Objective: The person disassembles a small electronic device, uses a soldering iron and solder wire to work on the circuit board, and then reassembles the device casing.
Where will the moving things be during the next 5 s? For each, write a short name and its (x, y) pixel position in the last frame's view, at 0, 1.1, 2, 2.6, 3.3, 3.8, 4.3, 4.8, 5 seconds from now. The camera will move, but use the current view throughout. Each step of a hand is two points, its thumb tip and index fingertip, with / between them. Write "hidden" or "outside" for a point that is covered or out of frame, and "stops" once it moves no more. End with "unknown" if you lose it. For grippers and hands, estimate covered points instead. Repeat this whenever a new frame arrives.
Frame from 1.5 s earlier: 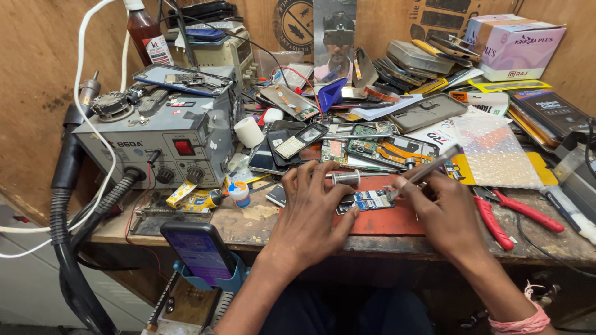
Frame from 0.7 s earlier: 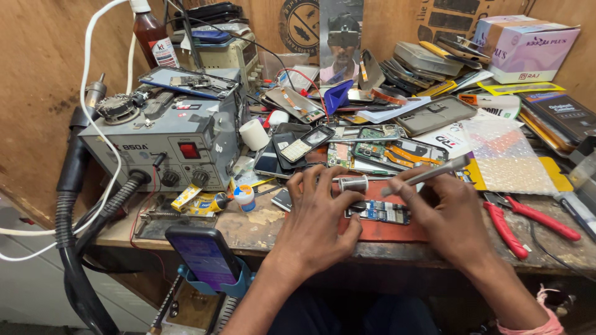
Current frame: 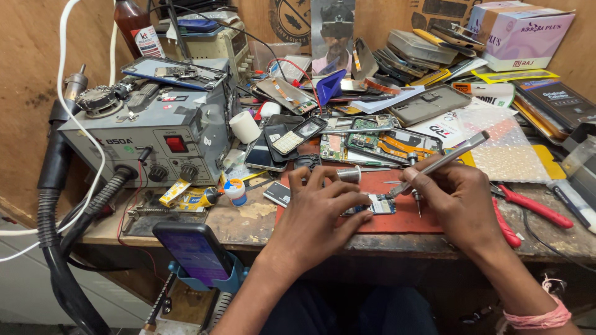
silver metal hand tool: (440, 163) (423, 171) (425, 173) (429, 171) (427, 171) stops
left hand: (370, 219)/(366, 203) (362, 215)/(368, 202) stops
right hand: (411, 174)/(406, 177) (395, 189)/(396, 193) (395, 186)/(393, 186) (397, 185)/(393, 188) stops

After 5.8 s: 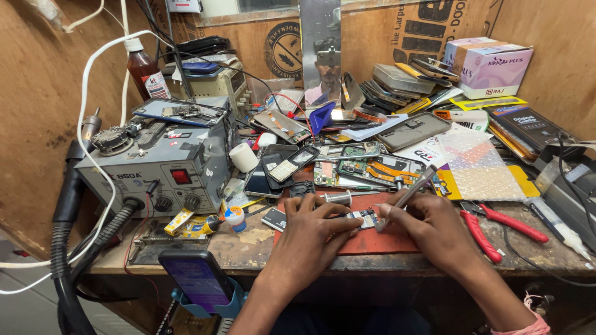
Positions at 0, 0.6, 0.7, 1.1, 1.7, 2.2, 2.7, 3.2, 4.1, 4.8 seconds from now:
small phone circuit board with screen: (358, 220) (355, 220) (359, 221) (357, 209) (354, 190) (343, 192) (359, 200) (357, 198) (360, 205) (361, 207)
silver metal hand tool: (408, 195) (423, 165) (421, 165) (442, 178) (417, 189) (409, 190) (414, 195) (449, 177) (424, 195) (433, 191)
left hand: (352, 235)/(358, 224) (353, 229)/(354, 208) (359, 234)/(355, 210) (361, 216)/(369, 186) (349, 186)/(352, 180) (334, 175)/(333, 158) (358, 190)/(353, 169) (356, 191)/(356, 180) (364, 195)/(362, 189) (365, 197)/(364, 192)
right hand: (384, 208)/(381, 211) (408, 183)/(406, 207) (410, 181)/(410, 205) (425, 177)/(423, 174) (425, 175)/(417, 180) (394, 192)/(397, 194) (389, 199)/(389, 188) (419, 176)/(414, 172) (391, 194)/(395, 186) (399, 188)/(403, 188)

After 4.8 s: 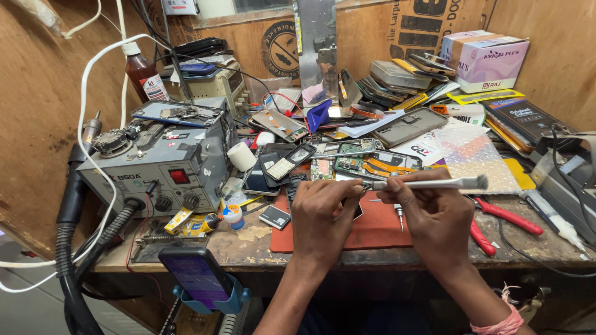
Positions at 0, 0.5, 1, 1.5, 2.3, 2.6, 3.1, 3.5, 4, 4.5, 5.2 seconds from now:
small phone circuit board with screen: (357, 202) (357, 203) (357, 203) (358, 203) (357, 206) (357, 201) (352, 204) (355, 202) (353, 191) (357, 189) (343, 200)
silver metal hand tool: (428, 184) (421, 196) (416, 202) (423, 192) (436, 202) (437, 191) (439, 175) (440, 165) (424, 180) (420, 179) (415, 177)
left hand: (361, 192)/(360, 187) (361, 193)/(359, 189) (361, 192)/(359, 189) (360, 193)/(359, 192) (356, 195)/(358, 185) (358, 188)/(358, 182) (353, 190)/(353, 185) (352, 195)/(357, 188) (351, 189)/(358, 179) (359, 194)/(356, 175) (318, 203)/(324, 179)
right hand: (394, 182)/(399, 182) (386, 192)/(395, 190) (382, 195)/(389, 196) (388, 186)/(397, 189) (394, 193)/(393, 184) (369, 208)/(367, 202) (376, 199)/(376, 203) (412, 183)/(432, 197) (415, 189)/(436, 182) (371, 198)/(370, 177) (372, 202)/(371, 176)

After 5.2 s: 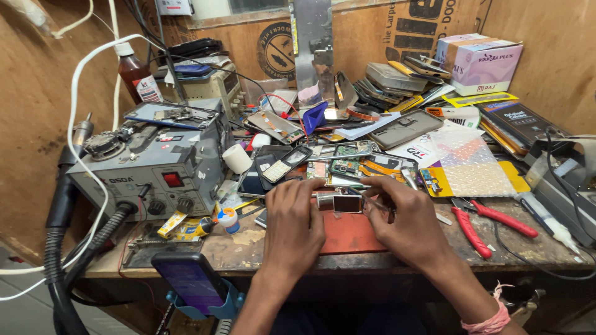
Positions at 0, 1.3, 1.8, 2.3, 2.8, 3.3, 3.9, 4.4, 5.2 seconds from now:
small phone circuit board with screen: (339, 202) (369, 195) (383, 187) (382, 189) (380, 189) (368, 192) (365, 195) (367, 197) (356, 206)
black plastic phone casing: (286, 198) (286, 198) (300, 204) (347, 226) (332, 219) (332, 217) (335, 216) (341, 219) (335, 222)
left hand: (314, 205)/(320, 181) (291, 201)/(291, 197) (318, 227)/(305, 218) (365, 229)/(341, 224) (337, 233)/(330, 205) (331, 233)/(329, 200) (323, 238)/(316, 195) (328, 229)/(320, 197) (338, 216)/(335, 197)
right hand: (368, 204)/(366, 179) (369, 196)/(368, 182) (384, 185)/(383, 173) (383, 186)/(381, 174) (382, 186)/(380, 173) (367, 197)/(365, 177) (363, 201)/(355, 183) (370, 199)/(363, 185) (356, 217)/(343, 186)

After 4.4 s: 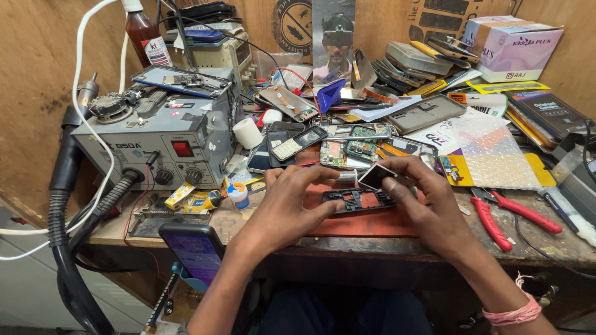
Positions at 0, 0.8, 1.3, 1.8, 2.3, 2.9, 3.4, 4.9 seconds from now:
small phone circuit board with screen: (385, 181) (374, 189) (360, 187) (351, 182) (350, 187) (352, 185) (358, 177) (351, 189)
black plastic phone casing: (359, 201) (347, 207) stops
left hand: (342, 211)/(336, 177) (354, 198)/(352, 178) (331, 194)/(333, 181) (328, 189)/(327, 177) (324, 191)/(323, 185) (327, 196)/(327, 182) (328, 187)/(328, 191) (330, 205)/(320, 195)
right hand: (387, 183)/(381, 168) (372, 201)/(361, 168) (353, 200)/(345, 166) (350, 187)/(340, 169) (347, 194)/(337, 177) (351, 191)/(340, 174) (360, 183)/(348, 168) (345, 200)/(336, 178)

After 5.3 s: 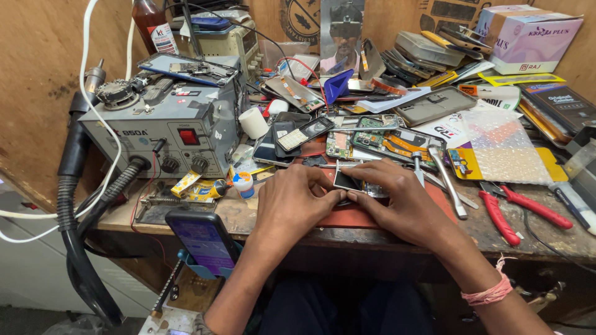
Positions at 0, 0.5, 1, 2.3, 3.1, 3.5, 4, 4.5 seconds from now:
left hand: (342, 195)/(327, 189) (339, 195)/(329, 192) (345, 200)/(331, 195) (335, 201)/(330, 190) (329, 205)/(332, 194) (318, 193)/(326, 179) (284, 162)/(285, 152) (307, 170)/(314, 158)
right hand: (352, 197)/(345, 169) (353, 199)/(345, 171) (355, 202)/(347, 171) (357, 199)/(347, 170) (363, 184)/(350, 169) (364, 186)/(354, 159) (361, 194)/(354, 162) (359, 196)/(353, 165)

